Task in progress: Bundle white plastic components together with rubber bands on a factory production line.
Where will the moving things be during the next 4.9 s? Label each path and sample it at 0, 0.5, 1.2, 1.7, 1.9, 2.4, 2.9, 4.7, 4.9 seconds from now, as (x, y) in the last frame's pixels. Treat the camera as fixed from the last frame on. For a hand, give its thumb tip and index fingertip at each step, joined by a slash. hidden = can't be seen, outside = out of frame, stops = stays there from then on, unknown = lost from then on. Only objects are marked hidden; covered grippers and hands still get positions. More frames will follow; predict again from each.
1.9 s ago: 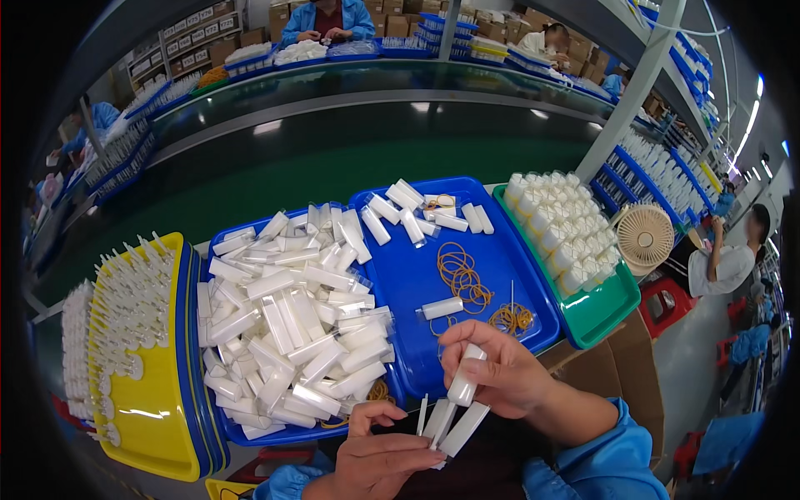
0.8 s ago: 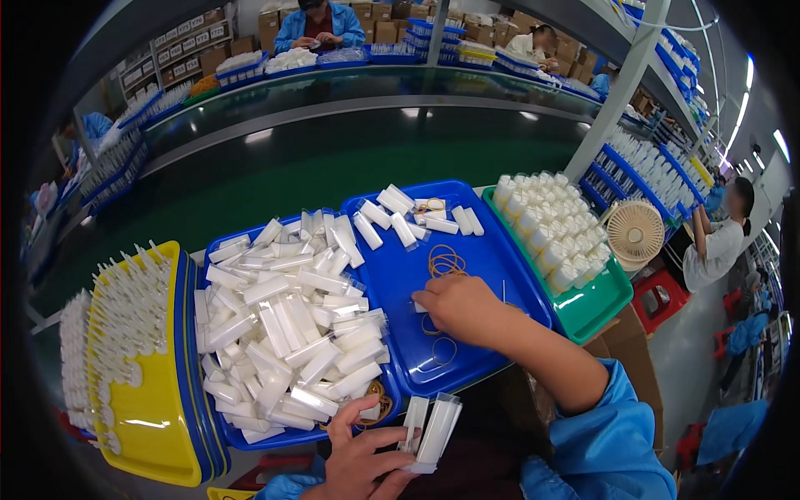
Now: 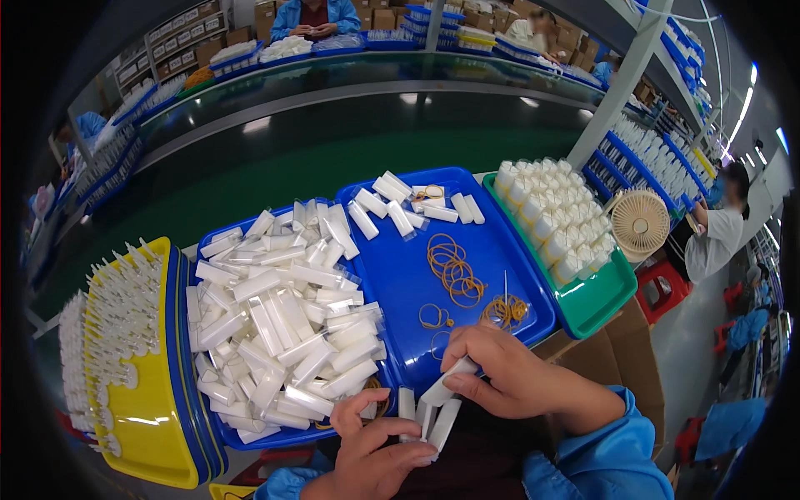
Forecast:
white pronged holder with tubes: (425, 427) (445, 448) (404, 489) (404, 472) (392, 453) outside (340, 491) (619, 239) (607, 237)
white plastic tube: (442, 426) (463, 446) hidden hidden hidden hidden hidden hidden hidden
white plastic tube: (450, 381) (471, 407) hidden hidden hidden hidden hidden hidden hidden
orange rubber band: hidden hidden hidden (463, 295) (458, 303) (460, 484) (437, 450) hidden hidden
left hand: (431, 461)/(429, 453) (443, 482)/(444, 478) outside/(454, 436) outside/(434, 473) (435, 468)/(422, 443) outside outside/(376, 460) (113, 417)/(99, 400) (112, 427)/(96, 401)
right hand: (447, 383)/(450, 362) (466, 403)/(464, 392) outside (469, 302)/(473, 296) (471, 299)/(475, 290) (520, 428)/(511, 456) (577, 369)/(532, 431) (615, 230)/(616, 228) (602, 237)/(610, 219)

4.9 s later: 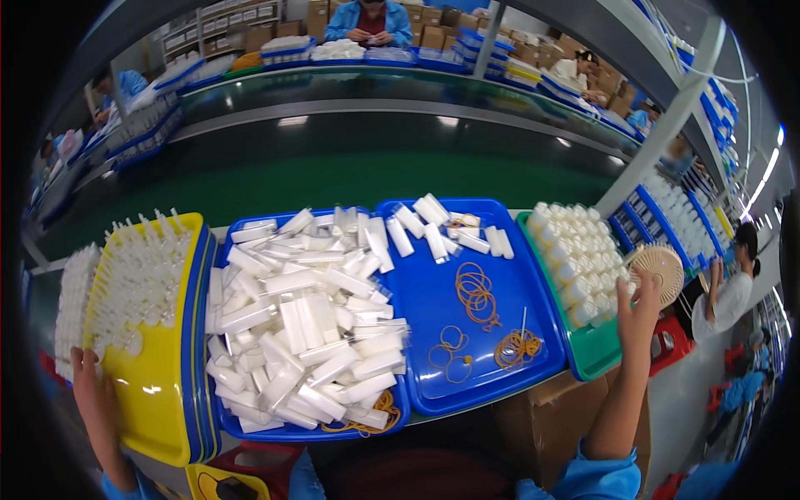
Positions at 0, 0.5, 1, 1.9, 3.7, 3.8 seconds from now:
white pronged holder with tubes: hidden (92, 362) (317, 457) (437, 451) (415, 450) (419, 451)
white plastic tube: hidden hidden (465, 346) (483, 392) (435, 434) (438, 434)
left hand: (100, 382)/(88, 352) (95, 380)/(88, 371) (311, 481)/(289, 451) (424, 466)/(422, 458) (407, 469)/(400, 454) (408, 471)/(400, 456)
right hand: (621, 285)/(632, 269) (410, 341)/(388, 328) (474, 356)/(472, 330) (500, 372)/(485, 347) (454, 340)/(436, 316) (460, 324)/(442, 302)

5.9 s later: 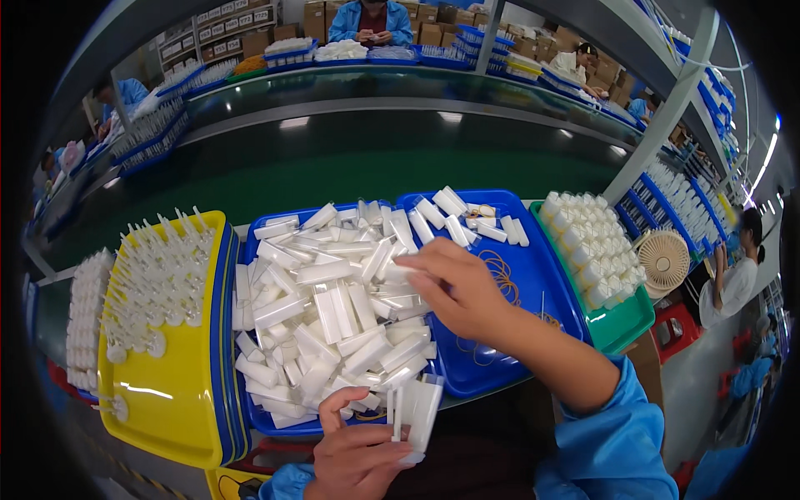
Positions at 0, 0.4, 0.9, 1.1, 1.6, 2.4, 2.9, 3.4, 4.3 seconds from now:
white pronged holder with tubes: (410, 425) (443, 416) (443, 421) (442, 429) (408, 454) (399, 418) (415, 411) (461, 415) (489, 436)
white plastic tube: (425, 414) (464, 407) (460, 421) hidden hidden hidden hidden hidden hidden
white plastic tube: (410, 403) (433, 401) (427, 409) (428, 413) hidden hidden hidden hidden hidden
white plastic tube: (402, 269) (459, 351) (472, 371) (474, 390) (416, 441) (413, 406) (430, 405) (482, 414) hidden
white plastic tube: hidden hidden hidden hidden hidden hidden (422, 254) (487, 360) (498, 425)
left hand: (414, 459)/(408, 454) (439, 445)/(444, 441) (431, 450)/(442, 451) (427, 461)/(438, 467) (400, 471)/(389, 459) (404, 452)/(387, 440) (421, 440)/(417, 438) (457, 444)/(464, 439) (485, 459)/(483, 445)
right hand: (415, 284)/(407, 271) (465, 334)/(433, 313) (475, 368)/(468, 352) (477, 393)/(468, 375) (419, 445)/(407, 431) (408, 258)/(389, 238) (416, 270)/(412, 245) (473, 327)/(473, 337) (491, 417)/(489, 412)

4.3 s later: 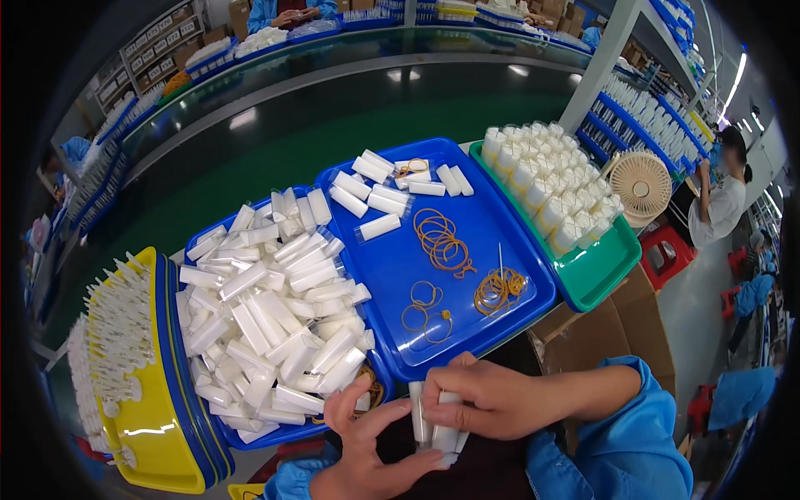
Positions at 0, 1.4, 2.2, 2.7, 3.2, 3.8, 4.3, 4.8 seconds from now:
white pronged holder with tubes: (439, 435) (412, 436) (366, 476) (392, 468) (392, 437) (454, 434) (589, 286) (583, 255)
orange rubber band: hidden (464, 256) (458, 412) (485, 429) (453, 422) hidden hidden hidden
left hand: (443, 458)/(431, 448) (451, 441)/(433, 429) (438, 485)/(407, 471) (436, 486)/(417, 457) (439, 434)/(334, 353) (466, 459)/(403, 353) outside/(407, 498) (151, 447)/(132, 422)
right hand: (434, 416)/(436, 407) (468, 245)/(478, 240) (474, 395)/(473, 388) (590, 379)/(528, 420) (524, 413)/(497, 377) (452, 455)/(444, 421) (584, 302)/(608, 279) (582, 263)/(590, 237)

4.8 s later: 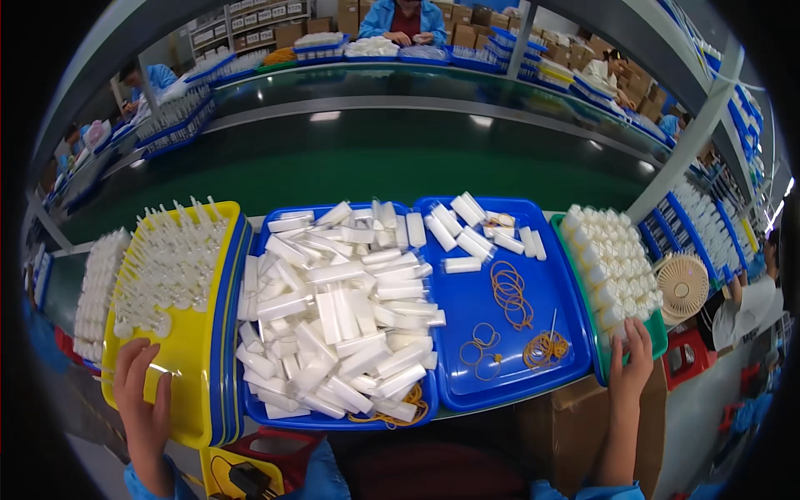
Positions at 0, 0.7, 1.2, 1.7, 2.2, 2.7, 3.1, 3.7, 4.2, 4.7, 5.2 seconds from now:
white pronged holder with tubes: hidden (142, 316) (446, 445) (460, 440) (458, 458) (434, 443) (463, 429) (463, 427) (457, 453) (436, 441) (432, 429)
white plastic tube: hidden (439, 231) (493, 364) (511, 392) (483, 446) (454, 427) (481, 423) (481, 424) hidden hidden hidden
white plastic tube: (462, 264) (462, 264) (462, 264) (462, 264) (462, 264) (473, 280) (507, 353) (511, 373) (480, 439) (459, 432) (455, 422)
white plastic tube: hidden hidden (478, 244) (478, 244) (478, 244) (478, 244) (478, 244) (478, 244) (478, 244) (469, 236) (463, 273)
left hand: (158, 381)/(150, 351) (145, 348)/(139, 333) (442, 458)/(440, 439) (459, 454)/(453, 444) (451, 470)/(446, 456) (439, 478)/(425, 455) (452, 449)/(455, 448) (455, 451)/(459, 450) (447, 470)/(442, 459) (435, 467)/(419, 459) (427, 456)/(424, 449)
right hand: (617, 341)/(630, 320) (449, 245)/(449, 217) (493, 360)/(490, 301) (517, 385)/(511, 337) (485, 444)/(471, 397) (476, 290)/(469, 276) (503, 339)/(481, 308) (509, 364)/(493, 324) (478, 435)/(461, 391) (466, 254)/(469, 237) (466, 279)/(462, 260)

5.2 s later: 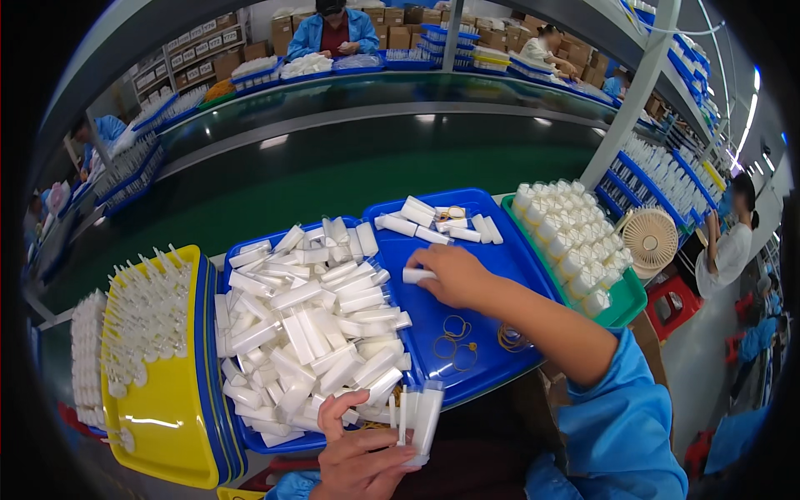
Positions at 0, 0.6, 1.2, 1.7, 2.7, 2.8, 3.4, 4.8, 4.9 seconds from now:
white pronged holder with tubes: (414, 431) (432, 419) (428, 453) (418, 437) (444, 434) (450, 435) (453, 459) (404, 446) (404, 449)
white plastic tube: (426, 422) (449, 415) hidden hidden hidden hidden hidden hidden hidden
white plastic tube: (420, 275) (453, 358) (441, 440) (425, 426) hidden hidden hidden hidden hidden
white plastic tube: hidden (397, 226) (397, 226) (385, 223) (461, 385) (466, 389) (472, 455) hidden hidden
orange rubber band: hidden hidden hidden hidden hidden hidden hidden (460, 410) (461, 427)
left hand: (416, 458)/(410, 452) (430, 447)/(435, 444) (425, 473)/(410, 462) (420, 469)/(401, 461) (451, 469)/(442, 458) (454, 470)/(444, 461) (464, 488)/(429, 466) (449, 455)/(436, 435) (451, 464)/(442, 442)
right hand: (426, 280)/(418, 262) (449, 355)/(430, 336) (444, 440)/(437, 427) (394, 231)/(393, 217) (457, 381)/(454, 368) (460, 382)/(458, 373) (466, 464)/(463, 450) (471, 419)/(454, 388) (470, 427)/(453, 395)

